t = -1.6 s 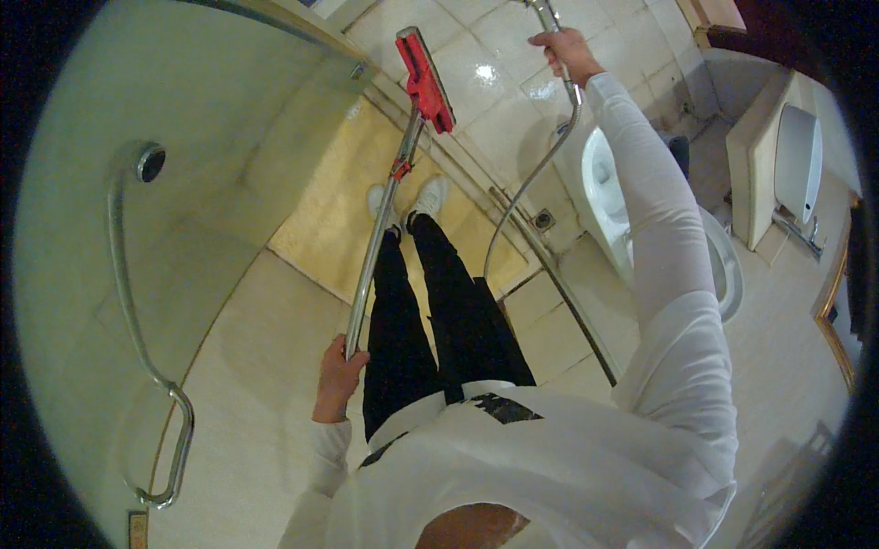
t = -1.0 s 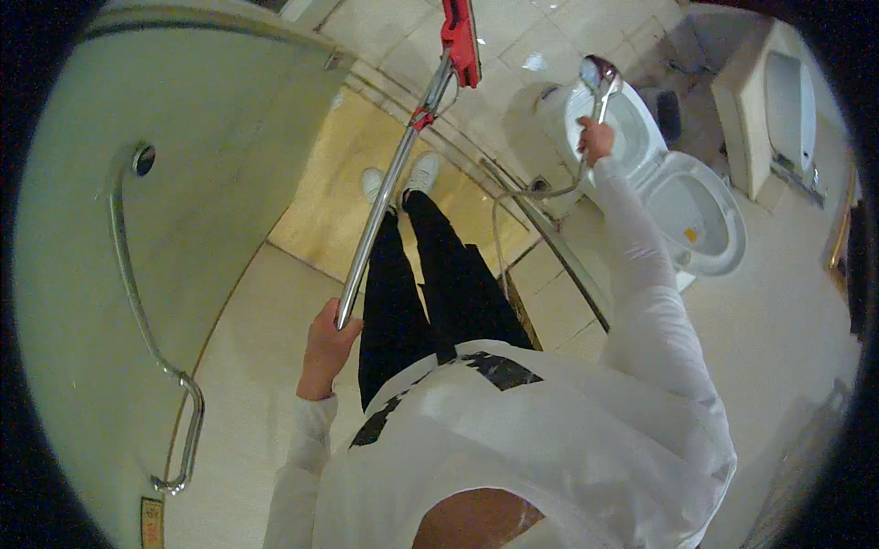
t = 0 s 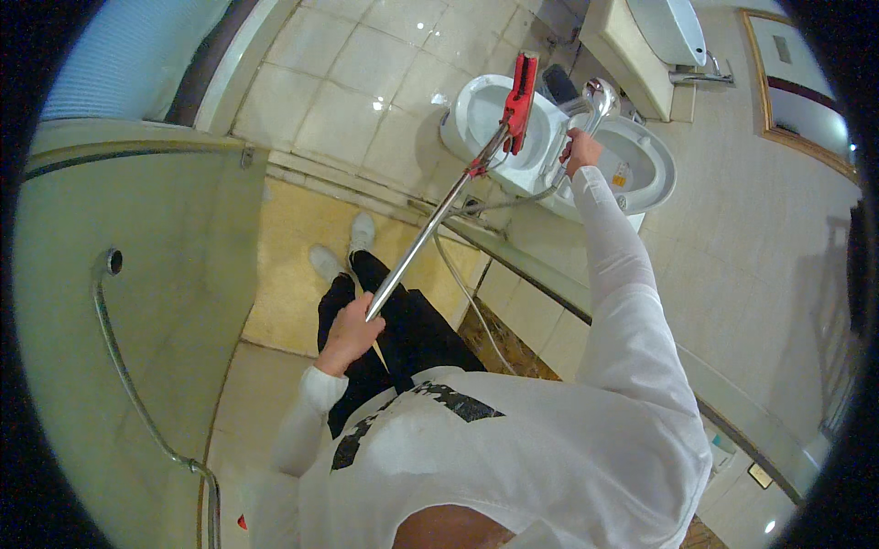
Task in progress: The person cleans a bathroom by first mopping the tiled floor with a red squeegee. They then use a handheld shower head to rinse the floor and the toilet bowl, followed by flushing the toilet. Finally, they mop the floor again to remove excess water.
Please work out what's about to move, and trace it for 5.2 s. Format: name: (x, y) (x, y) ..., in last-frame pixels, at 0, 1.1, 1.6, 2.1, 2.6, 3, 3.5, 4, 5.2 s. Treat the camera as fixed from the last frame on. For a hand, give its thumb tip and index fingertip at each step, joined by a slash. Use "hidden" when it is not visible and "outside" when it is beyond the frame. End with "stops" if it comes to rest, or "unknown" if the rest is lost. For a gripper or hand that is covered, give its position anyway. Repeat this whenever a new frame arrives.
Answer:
red squeegee mop with metal pole: (516, 110) (512, 105) (503, 128) (507, 124) (506, 104) (493, 81) (492, 82) (482, 84) (462, 86)
chrome handheld shower head: (599, 100) (609, 88) (598, 103) (582, 111) (591, 102) (592, 94) (573, 104) (528, 111) (546, 116)
left hand: (379, 320)/(370, 313) (391, 284)/(385, 268) (397, 281)/(395, 258) (401, 282)/(396, 262) (389, 269)/(390, 262) (389, 264)/(393, 264) (428, 263)/(440, 268) (403, 295)/(411, 303) (400, 289)/(409, 314)
right hand: (571, 129)/(569, 134) (584, 119)/(584, 125) (572, 130)/(572, 136) (555, 132)/(554, 136) (564, 129)/(563, 133) (565, 118)/(558, 128) (553, 124)/(552, 135) (498, 135)/(500, 142) (521, 139)/(519, 151)

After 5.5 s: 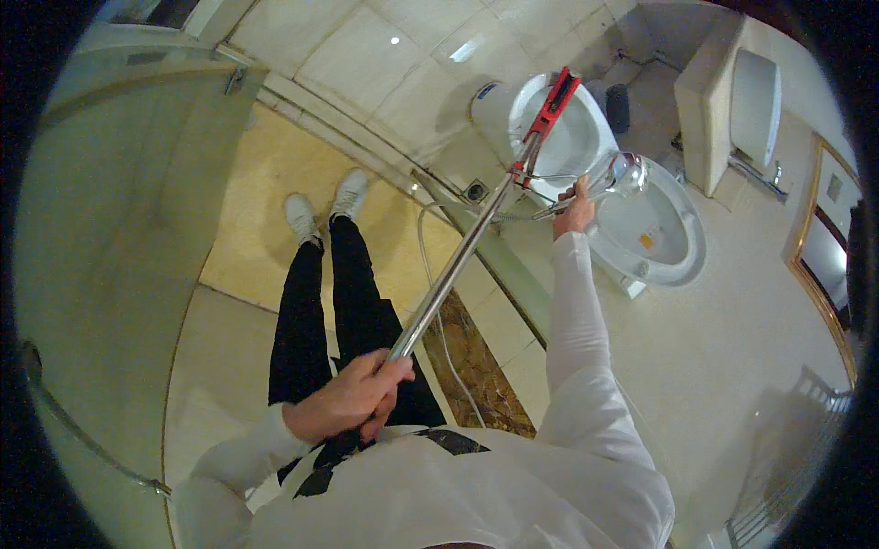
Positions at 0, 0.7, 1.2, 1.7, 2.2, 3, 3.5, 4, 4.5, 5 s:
red squeegee mop with metal pole: (552, 107) (552, 102) (549, 108) (539, 126) (543, 140) (550, 149) (577, 144) (579, 164) (362, 255) (333, 335)
chrome handheld shower head: (625, 174) (597, 137) (645, 131) (631, 148) (637, 153) (629, 169) (639, 183) (637, 172) (607, 160) (519, 225)
left hand: (402, 363)/(404, 383) (383, 365)/(378, 384) (358, 332)/(353, 342) (362, 340)/(346, 339) (328, 356)/(322, 344) (317, 374)/(313, 365) (314, 410)/(311, 399) (302, 504)/(292, 495) (302, 516)/(293, 513) (322, 488)/(316, 484)
right hand: (583, 177)/(575, 188) (558, 150)/(551, 162) (609, 149)/(598, 159) (597, 159)/(595, 177) (604, 161)/(594, 174) (589, 165)/(584, 174) (604, 176)/(594, 185) (592, 167)/(587, 178) (552, 185)/(550, 200) (517, 259)/(529, 264)

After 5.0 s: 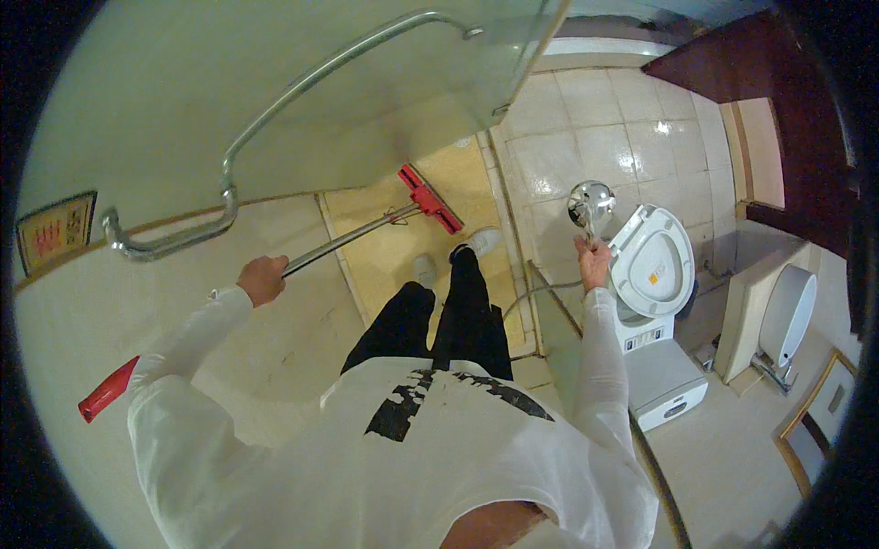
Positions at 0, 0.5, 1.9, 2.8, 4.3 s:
red squeegee mop with metal pole: (427, 200) (372, 261) (326, 246) stops
chrome handheld shower head: (591, 207) (498, 231) (323, 262) (336, 266) (386, 282)
frosted glass shower door: (302, 96) (302, 96) (449, 130) (516, 160) outside
left hand: (277, 281)/(278, 273) (280, 326)/(278, 322) (308, 301)/(275, 277) (372, 328)/(352, 295) (212, 41)/(207, 41)
right hand: (579, 239)/(586, 252) (509, 260)/(522, 265) (344, 284)/(356, 280) (343, 292)/(352, 292) (356, 273)/(349, 285)

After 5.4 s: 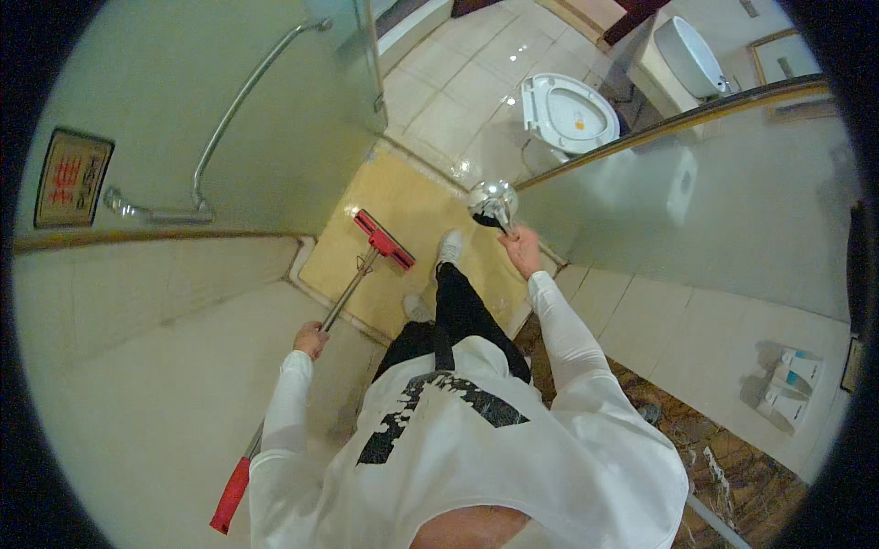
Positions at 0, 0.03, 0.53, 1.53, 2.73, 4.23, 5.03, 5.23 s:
red squeegee mop with metal pole: (382, 242) (385, 237) (450, 116) (430, 86) stops
chrome handheld shower head: (493, 205) (490, 204) (502, 132) (579, 47) (574, 133) (580, 164) stops
white toilet seat with lid: (571, 114) (571, 114) (571, 114) (571, 114) (571, 114) (544, 119) (564, 82) (574, 49)
left hand: (325, 336)/(319, 326) (327, 329)/(321, 318) (386, 130)/(381, 132) (383, 46)/(376, 46) (477, 85)/(474, 88) (583, 91)/(586, 92) (591, 50)/(589, 51) (591, 23)/(593, 23)
right hand: (498, 238)/(514, 243) (498, 236)/(513, 241) (495, 162)/(511, 171) (558, 51)/(565, 63) (551, 126)/(546, 135) (562, 138)/(558, 140) stops

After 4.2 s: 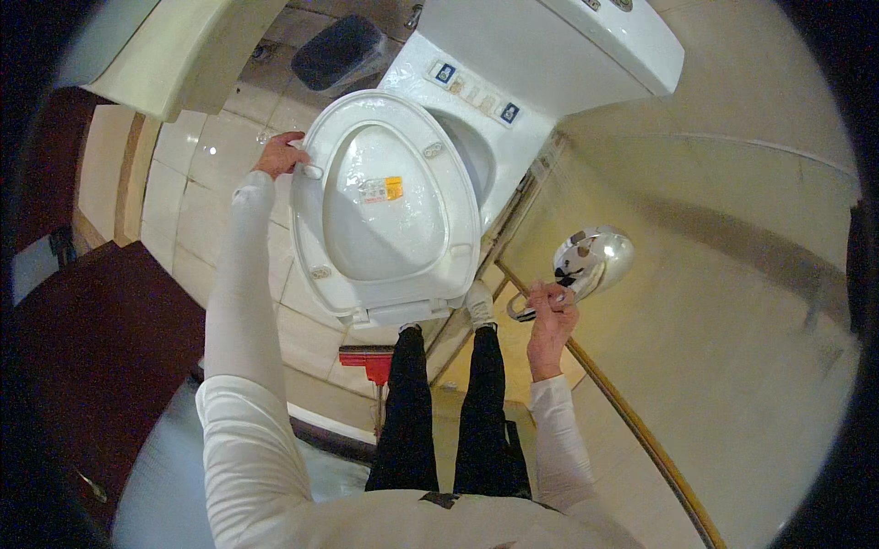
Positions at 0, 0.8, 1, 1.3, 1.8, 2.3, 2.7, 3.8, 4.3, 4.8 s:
chrome handheld shower head: (591, 262) (568, 243) (557, 231) (546, 228) (545, 246) (550, 250) (511, 204) (497, 133) (485, 141) (482, 147)
white toilet seat with lid: (385, 206) (336, 231) (262, 272) (214, 278) (457, 62) (474, 22) (532, 36) (485, 205) (494, 151) (492, 102)
left hand: (316, 153)/(305, 134) (233, 209)/(234, 202) (172, 285)/(165, 265) (136, 299)/(124, 253) outside outside outside (406, 103)/(451, 43) (418, 40)/outside (362, 143)/(362, 137)
right hand: (532, 285)/(538, 295) (533, 278)/(539, 296) (530, 276)/(537, 298) (523, 276)/(531, 297) (520, 282)/(536, 308) (519, 279)/(531, 305) (503, 270)/(509, 265) (474, 201)/(491, 209) (471, 205)/(487, 207) (466, 211)/(479, 208)

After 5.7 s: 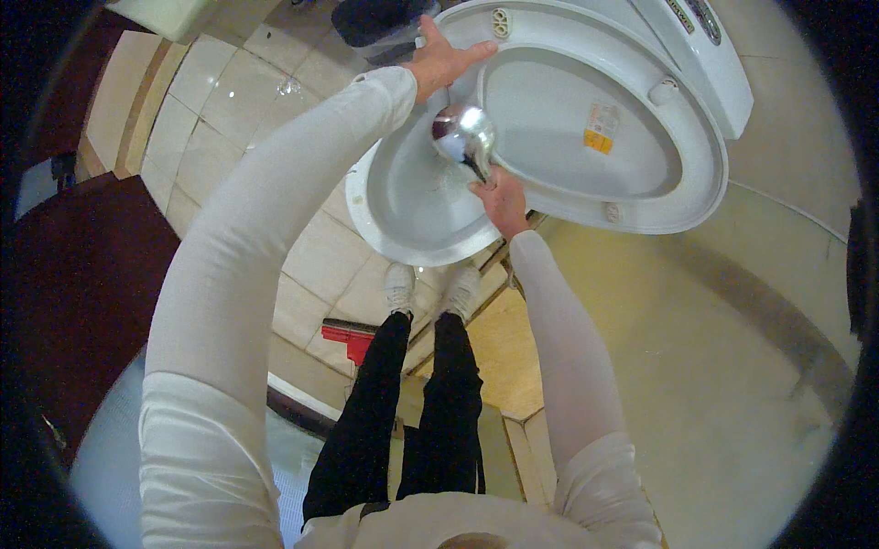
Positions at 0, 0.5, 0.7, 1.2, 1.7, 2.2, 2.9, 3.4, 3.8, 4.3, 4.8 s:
chrome handheld shower head: (464, 136) (408, 186) (403, 186) (404, 216) (406, 247) (408, 280) stops
white toilet seat with lid: (577, 121) (564, 127) (552, 132) (555, 142) (529, 132) (500, 146) (500, 112) stops
left hand: (504, 56)/(425, 22) (503, 38)/outside (514, 45)/(455, 7) (466, 64)/(442, 22) (665, 255)/(631, 136) (639, 226)/(593, 157) (427, 461)/(378, 435) (493, 446)/(457, 451) (531, 443)/(512, 438) (537, 442)/(532, 436) (540, 449)/(534, 440)
right hand: (473, 188)/(484, 178) (456, 191)/(448, 161) (439, 210)/(443, 156) (437, 174)/(442, 124) (435, 182)/(428, 148) (404, 188)/(395, 158) (656, 351)/(653, 341) (774, 283)/(771, 278) (716, 330)/(712, 317) (706, 317)/(699, 308) (709, 327)/(704, 323)

